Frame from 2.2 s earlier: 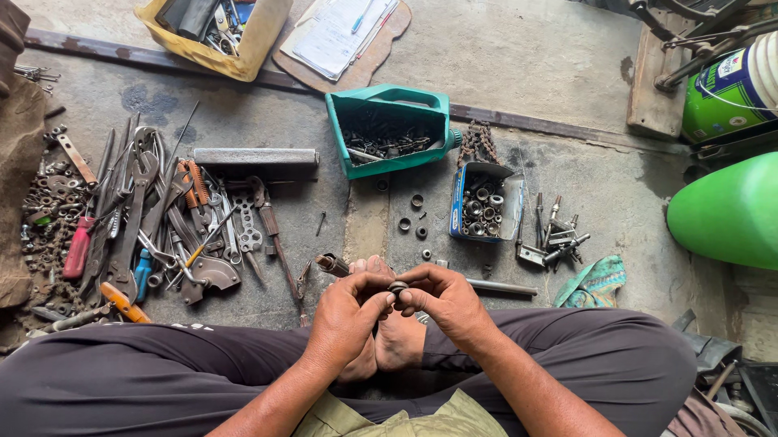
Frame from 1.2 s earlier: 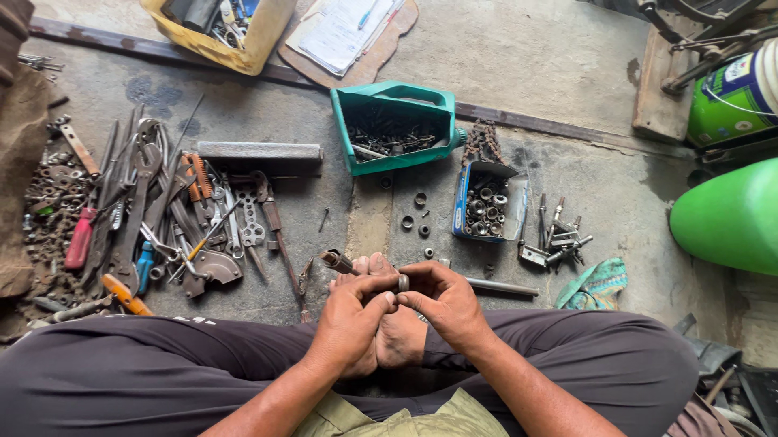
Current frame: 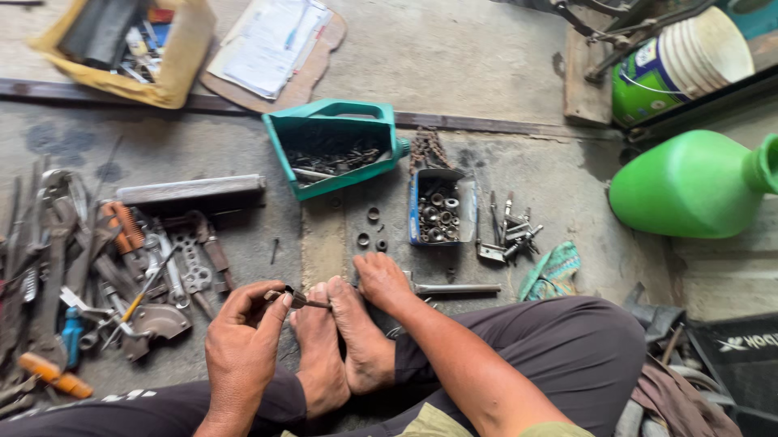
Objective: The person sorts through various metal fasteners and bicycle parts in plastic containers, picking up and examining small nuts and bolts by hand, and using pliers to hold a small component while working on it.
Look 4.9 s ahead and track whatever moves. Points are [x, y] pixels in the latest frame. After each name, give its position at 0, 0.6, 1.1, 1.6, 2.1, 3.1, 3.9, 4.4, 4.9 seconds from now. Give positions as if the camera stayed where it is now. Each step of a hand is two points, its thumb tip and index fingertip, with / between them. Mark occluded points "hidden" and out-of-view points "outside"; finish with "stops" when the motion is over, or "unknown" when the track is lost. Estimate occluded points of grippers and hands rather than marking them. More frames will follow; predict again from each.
dark metal axle rod with cylindrical end: [301, 300] [347, 296] [320, 289] [314, 284] [324, 288] [346, 304] [373, 284] hidden hidden
red-handled screwdriver: outside outside outside outside outside outside outside outside [25, 324]
left hand: [285, 298]/[280, 285] [345, 309]/[345, 285] [331, 300]/[325, 270] [325, 290]/[320, 269] [328, 300]/[328, 276] [361, 311]/[355, 288] [157, 295]/[133, 284] [60, 288]/[12, 270] [111, 335]/[65, 322]
right hand: [361, 278]/[360, 266] [352, 279]/[352, 261] [345, 286]/[343, 263] [341, 264]/[332, 252] [333, 308]/[320, 274] [348, 308]/[357, 286] [391, 276]/[389, 267] unknown

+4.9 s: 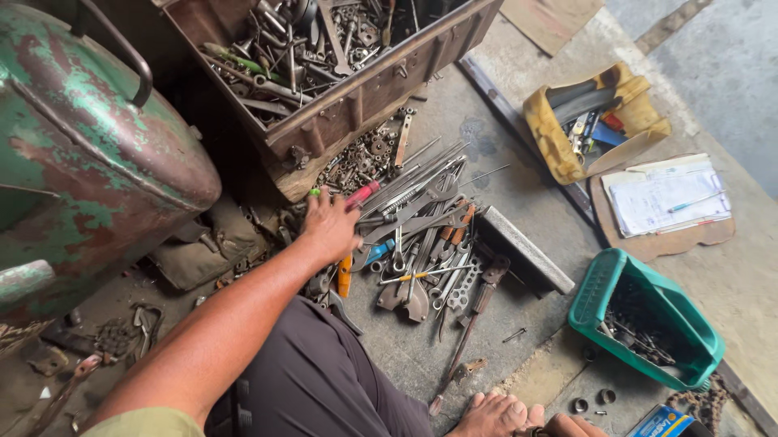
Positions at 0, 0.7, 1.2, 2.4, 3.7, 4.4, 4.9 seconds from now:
red-handled screwdriver: [361, 195] hidden hidden hidden [373, 221] stops
orange-handled tool: [344, 276] [344, 276] [362, 309] [366, 297] stops
blue-handled screwdriver: [378, 251] [385, 251] hidden [396, 277] stops
thin yellow-handled tool: [419, 274] [419, 274] [443, 290] [449, 294] stops
long dark flat wrench: [407, 214] [429, 209] [431, 238] [415, 245] stops
left hand: [361, 238]/[355, 204] [408, 230]/[395, 194] [418, 247]/[397, 210] [409, 218]/[383, 184] [376, 213]/[338, 184] [396, 196]/[375, 155] [360, 225]/[346, 180]

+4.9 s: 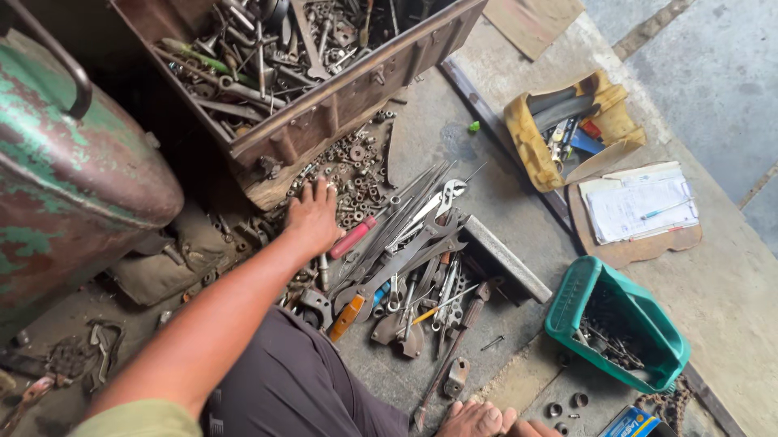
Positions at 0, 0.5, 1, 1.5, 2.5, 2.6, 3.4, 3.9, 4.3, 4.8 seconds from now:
dark metal axle rod with cylindrical end: hidden hidden hidden hidden outside outside outside outside [532, 434] outside
left hand: [346, 230]/[333, 183] [380, 194]/[366, 151] [347, 195]/[346, 170] [348, 185]/[350, 157] [456, 355]/[463, 334] [442, 322]/[443, 308] [342, 135]/[347, 132] [344, 125]/[339, 124] [506, 319]/[515, 316] outside/[553, 433]
right hand: [515, 408]/[483, 395] [516, 407]/[486, 393] [517, 411]/[485, 394] [521, 415]/[487, 395] [499, 419]/[461, 396] [497, 421]/[458, 397] [503, 432]/[466, 408] outside/[508, 428] outside/[544, 428] outside/[548, 436]

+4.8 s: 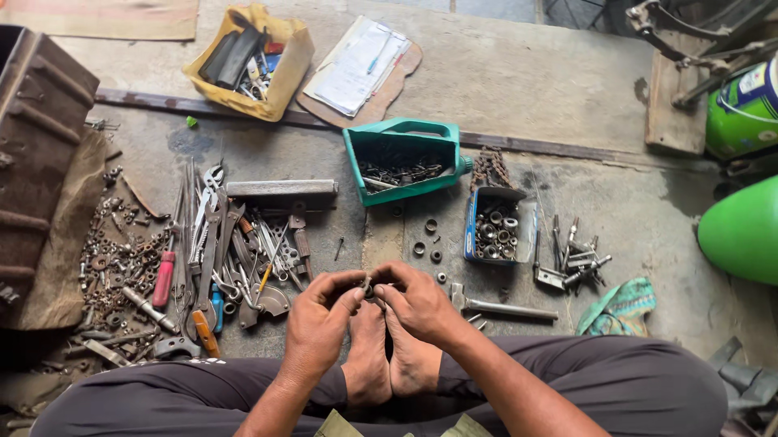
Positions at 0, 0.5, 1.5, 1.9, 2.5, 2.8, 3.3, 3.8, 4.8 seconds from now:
left hand: [361, 290]/[364, 275] [359, 289]/[365, 275] [367, 293]/[368, 279] [368, 294]/[368, 279] [361, 300]/[357, 268] [362, 299]/[353, 262] [354, 286]/[356, 263] [355, 289]/[356, 274] [358, 280]/[366, 264]
right hand: [380, 288]/[373, 278] [379, 289]/[376, 270] [374, 277]/[373, 282] [374, 276]/[375, 284] [367, 269]/[375, 273] [367, 270]/[374, 272] [367, 267]/[371, 270] [355, 270]/[357, 269] [394, 289]/[391, 293]

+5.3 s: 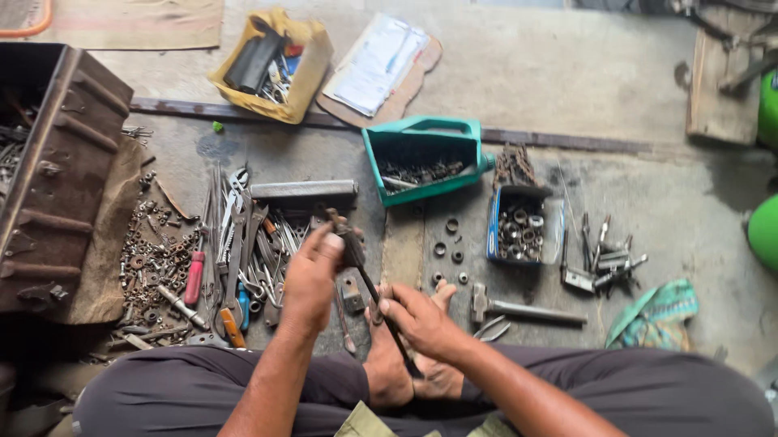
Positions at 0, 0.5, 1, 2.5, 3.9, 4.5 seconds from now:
dark metal axle rod with cylindrical end: [370, 285] [374, 282] [374, 269] [412, 272] [423, 279] [432, 288]
blue cardboard box of nuts and bearing parts: [523, 227] [523, 227] [523, 227] [523, 227] [513, 247] [519, 264]
left hand: [334, 236]/[343, 222] [360, 257]/[358, 225] [371, 267]/[362, 222] [399, 268]/[405, 257] [420, 282]/[428, 268] [432, 295]/[438, 285]
right hand: [383, 301]/[374, 302] [388, 306]/[388, 313] [387, 315]/[395, 312] [454, 293]/[458, 288] [527, 272]/[535, 277] [534, 285]/[532, 280]

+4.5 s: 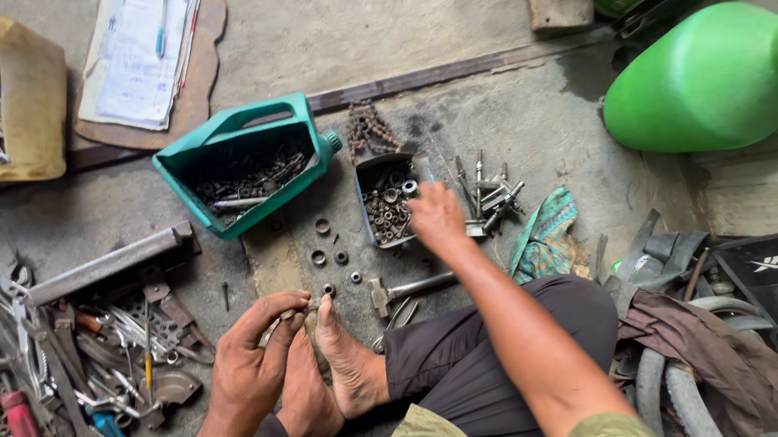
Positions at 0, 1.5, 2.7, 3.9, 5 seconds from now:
dark metal axle rod with cylindrical end: [295, 312] [308, 318] [303, 315] [303, 316] [312, 318]
blue cardboard box of nuts and bearing parts: [394, 200] [396, 197] [410, 213] stops
left hand: [299, 319]/[301, 303] [314, 321]/[317, 305] [312, 319]/[315, 303] [312, 320]/[316, 305] [320, 321]/[324, 307]
right hand: [415, 214]/[412, 209] [402, 261]/[399, 258] [407, 245]/[391, 232] [394, 252]/[386, 225] [393, 240]/[386, 208]

